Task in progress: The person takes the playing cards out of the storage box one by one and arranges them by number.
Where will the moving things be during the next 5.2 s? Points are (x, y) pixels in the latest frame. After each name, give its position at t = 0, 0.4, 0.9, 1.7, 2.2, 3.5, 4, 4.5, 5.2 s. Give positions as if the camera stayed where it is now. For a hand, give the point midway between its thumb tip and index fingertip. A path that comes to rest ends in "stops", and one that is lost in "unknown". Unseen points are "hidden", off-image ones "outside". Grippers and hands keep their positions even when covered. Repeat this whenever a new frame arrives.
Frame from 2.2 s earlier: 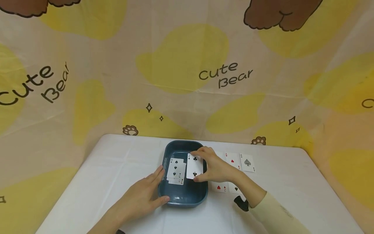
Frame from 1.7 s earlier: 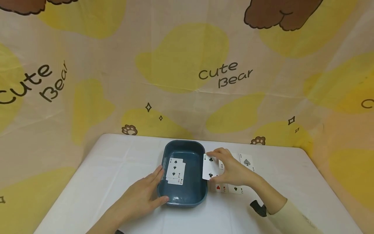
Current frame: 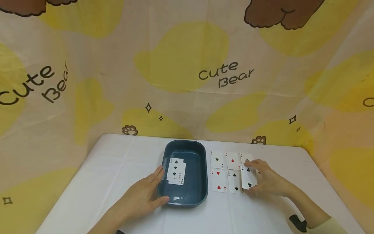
two of clubs playing card: (249, 177) (252, 180) (254, 184) (252, 183) stops
right hand: (244, 177) (247, 181) (249, 184) (247, 184) (248, 183) (218, 159) (206, 159) (193, 162) (175, 162)

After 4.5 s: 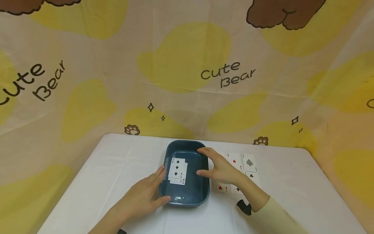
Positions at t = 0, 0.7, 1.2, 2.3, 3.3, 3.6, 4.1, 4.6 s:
three of spades playing card: (176, 168) (176, 168) (176, 168) (176, 170) (175, 170) (175, 169) (178, 169) (185, 170)
right hand: (195, 162) (177, 162) (170, 165) (172, 170) (171, 170) (171, 169) (174, 169) (180, 171)

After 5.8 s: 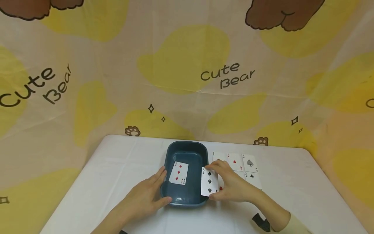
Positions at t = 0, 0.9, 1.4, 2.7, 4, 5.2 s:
three of spades playing card: (210, 182) (225, 198) (226, 205) (223, 209) (223, 213) (223, 213)
right hand: (204, 183) (219, 200) (220, 206) (218, 210) (212, 184) (183, 170)

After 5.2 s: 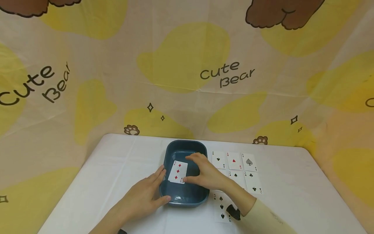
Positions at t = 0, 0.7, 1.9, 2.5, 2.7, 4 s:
right hand: (182, 169) (174, 163) (173, 173) stops

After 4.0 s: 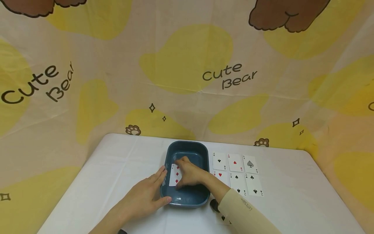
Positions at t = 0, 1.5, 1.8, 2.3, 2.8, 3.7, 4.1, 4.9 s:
three of diamonds playing card: (177, 175) (189, 171) (194, 174) (206, 179) (219, 188) (239, 203) (244, 206) (244, 210)
right hand: (172, 175) (183, 172) (189, 175) (200, 180) (213, 189) (232, 204) (238, 208) (236, 213)

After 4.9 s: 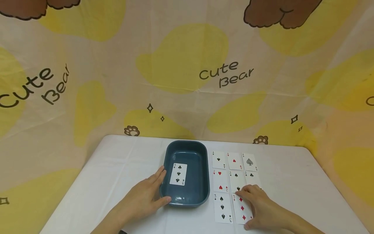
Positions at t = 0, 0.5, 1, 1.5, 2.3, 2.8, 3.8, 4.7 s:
right hand: (236, 212) (238, 204) (227, 183) (212, 169) (191, 164) (183, 162) (174, 170) (175, 174)

